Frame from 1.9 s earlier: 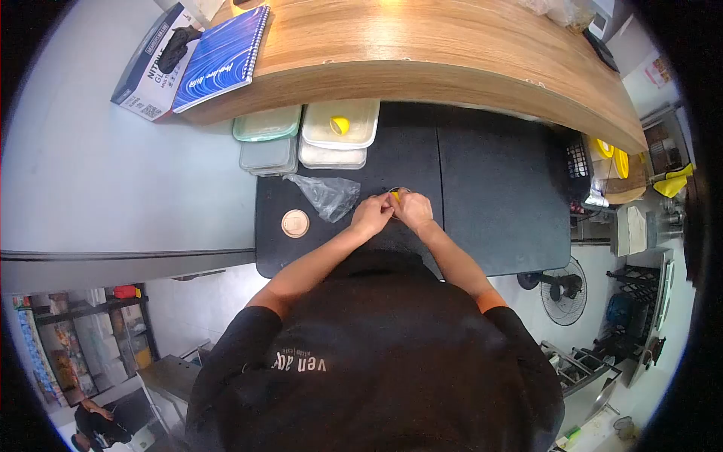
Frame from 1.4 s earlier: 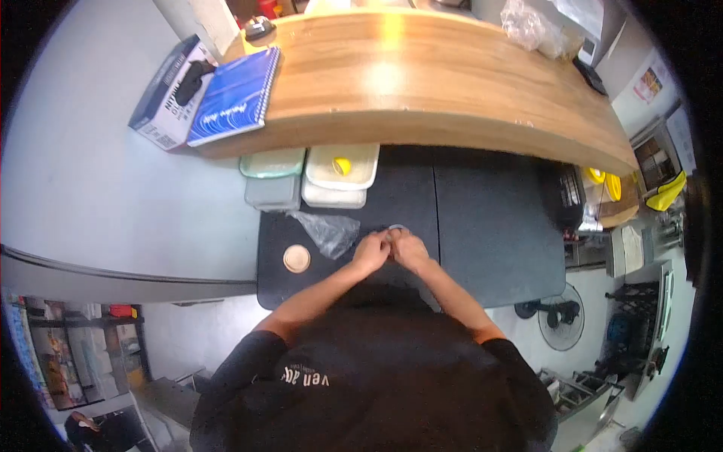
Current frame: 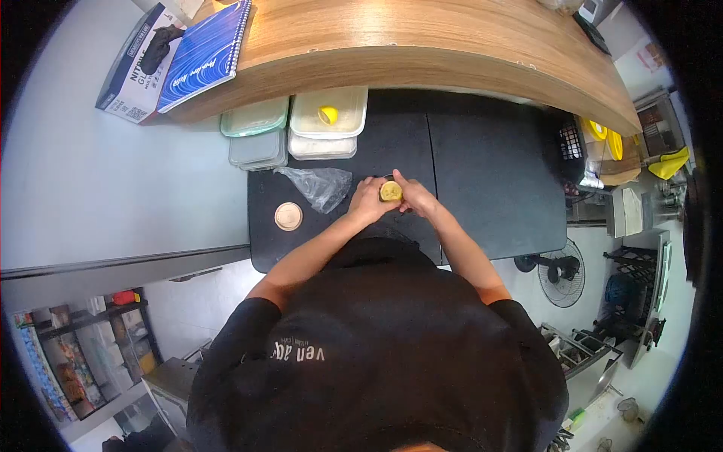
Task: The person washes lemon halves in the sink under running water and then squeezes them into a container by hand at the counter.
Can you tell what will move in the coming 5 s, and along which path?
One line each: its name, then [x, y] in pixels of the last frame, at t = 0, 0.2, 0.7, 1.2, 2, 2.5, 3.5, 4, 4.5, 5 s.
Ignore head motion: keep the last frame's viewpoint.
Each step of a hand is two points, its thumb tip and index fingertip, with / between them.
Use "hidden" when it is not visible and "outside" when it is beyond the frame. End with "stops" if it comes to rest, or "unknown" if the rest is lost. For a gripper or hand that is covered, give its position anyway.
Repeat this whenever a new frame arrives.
left hand: [396, 204]/[386, 183] [395, 203]/[384, 184] [388, 199]/[383, 178] [375, 197]/[374, 178] [393, 200]/[381, 185] [378, 194]/[375, 181] [395, 203]/[383, 182] [396, 205]/[386, 185] [384, 201]/[378, 183] [384, 205]/[381, 184]
right hand: [395, 168]/[390, 193] [392, 172]/[390, 191] [404, 184]/[402, 181] [397, 189]/[397, 183] [396, 190]/[392, 193] [399, 185]/[399, 180] [399, 189]/[393, 185] [397, 193]/[397, 180] [400, 186]/[398, 179] [400, 187]/[399, 181]

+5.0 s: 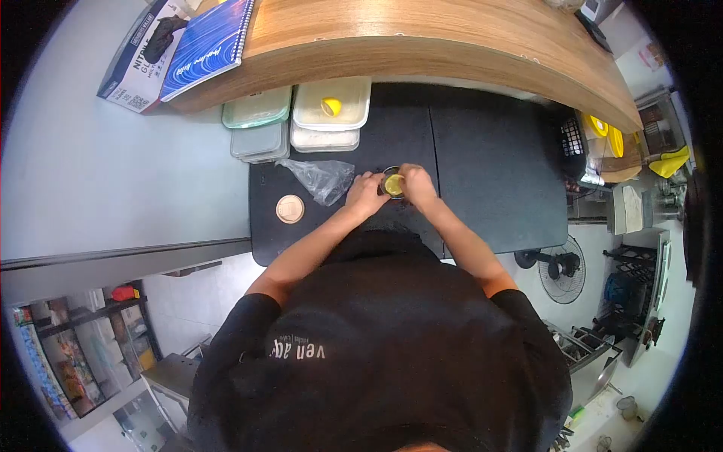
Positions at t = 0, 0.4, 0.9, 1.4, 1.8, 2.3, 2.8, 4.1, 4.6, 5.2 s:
left hand: [388, 196]/[384, 176] [404, 194]/[398, 181] [395, 194]/[388, 180] [387, 192]/[382, 172] [385, 193]/[382, 170] [394, 195]/[384, 165] [402, 197]/[392, 166] [380, 188]/[376, 168] [397, 195]/[391, 174] [401, 191]/[393, 190]
right hand: [404, 179]/[402, 173] [409, 182]/[401, 175] [395, 183]/[396, 161] [388, 179]/[398, 178] [391, 186]/[391, 174] [389, 163]/[397, 173] [399, 162]/[391, 180] [401, 180]/[400, 177] stops

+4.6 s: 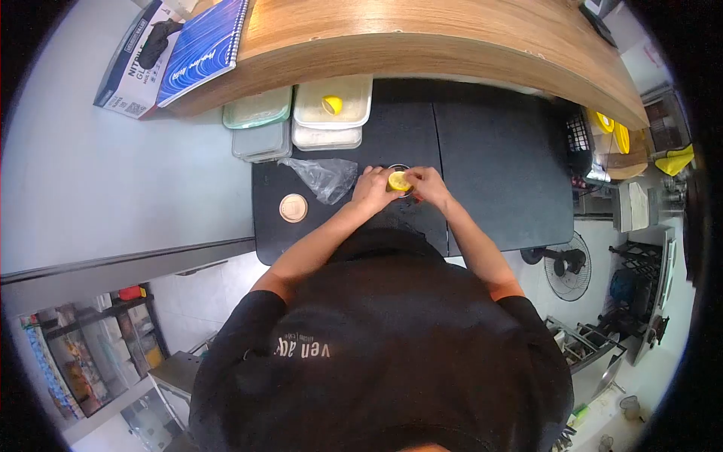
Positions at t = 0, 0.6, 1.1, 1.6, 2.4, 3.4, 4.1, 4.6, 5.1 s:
left hand: [400, 195]/[394, 172] [405, 190]/[396, 189] [392, 188]/[386, 170] [387, 182]/[382, 168] [393, 188]/[387, 167] [405, 194]/[399, 163] [403, 194]/[400, 165] [400, 189]/[396, 158] [377, 180]/[380, 158]
right hand: [409, 178]/[405, 176] [405, 183]/[398, 176] [396, 179]/[400, 163] [393, 172]/[400, 173] [390, 164]/[398, 172] [402, 156]/[391, 178] [405, 158]/[390, 171] [407, 174]/[403, 172] [407, 180]/[407, 176]

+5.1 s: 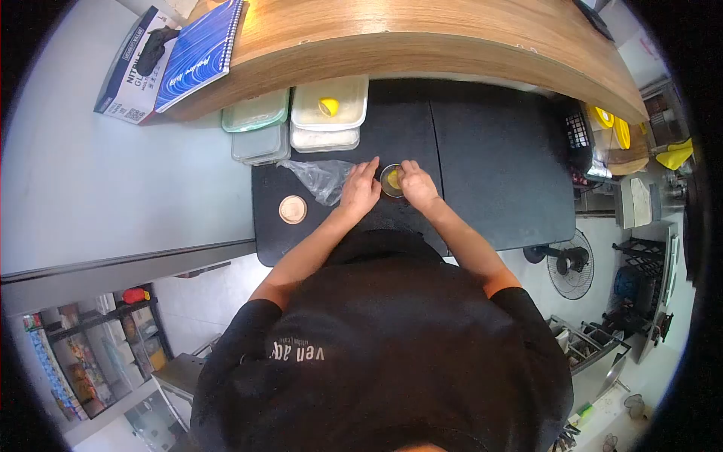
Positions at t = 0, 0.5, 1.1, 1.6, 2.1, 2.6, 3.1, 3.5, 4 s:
left hand: [373, 180]/[375, 158] [389, 192]/[388, 170] [399, 186]/[395, 182] [389, 181]/[385, 174] [381, 177]/[379, 169] [382, 179]/[379, 168] [394, 191]/[389, 172] [384, 186]/[380, 170] [403, 195]/[389, 164]
right hand: [404, 179]/[404, 176] [402, 178]/[400, 174] [406, 186]/[400, 176] [397, 179]/[405, 157] [389, 172]/[399, 171] [389, 169]/[393, 163] [391, 175]/[386, 169] [384, 172]/[394, 172] [397, 156]/[392, 181]

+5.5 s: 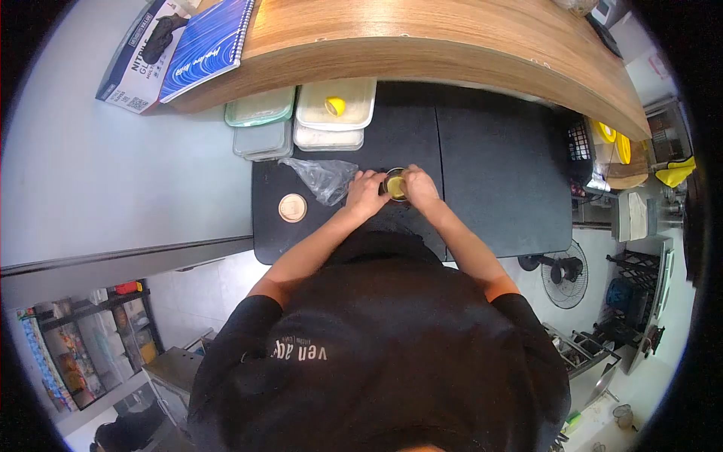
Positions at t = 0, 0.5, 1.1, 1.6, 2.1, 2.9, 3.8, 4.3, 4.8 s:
left hand: [386, 194]/[384, 175] [405, 195]/[395, 182] [392, 195]/[388, 175] [390, 194]/[388, 173] [390, 194]/[390, 175] [406, 202]/[395, 163] [398, 193]/[392, 167] [386, 191]/[382, 168] [386, 195]/[383, 171]
right hand: [405, 181]/[405, 177] [410, 184]/[401, 179] [396, 189]/[399, 170] [391, 183]/[403, 182] [393, 185]/[395, 175] [399, 164]/[392, 184] [401, 176]/[395, 181] [408, 179]/[411, 178] [408, 182]/[409, 181]

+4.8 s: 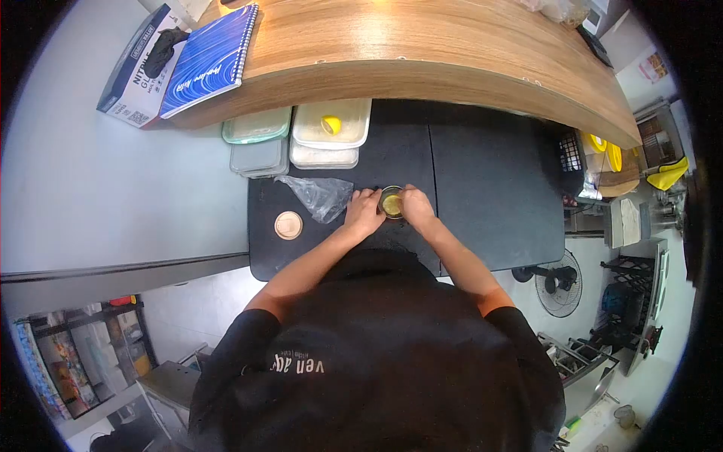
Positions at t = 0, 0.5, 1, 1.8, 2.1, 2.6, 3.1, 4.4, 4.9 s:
left hand: [381, 213]/[378, 189] [395, 215]/[389, 197] [397, 209]/[388, 209] [386, 209]/[380, 196] [388, 208]/[384, 196] [387, 209]/[385, 199] [385, 209]/[384, 191] [396, 212]/[387, 192] [381, 207]/[376, 193]
right hand: [403, 199]/[404, 199] [405, 202]/[400, 196] [398, 204]/[399, 190] [389, 203]/[394, 189] [388, 200]/[399, 196] [388, 201]/[391, 188] [388, 204]/[389, 192] [397, 194]/[394, 198] [399, 200]/[398, 194]

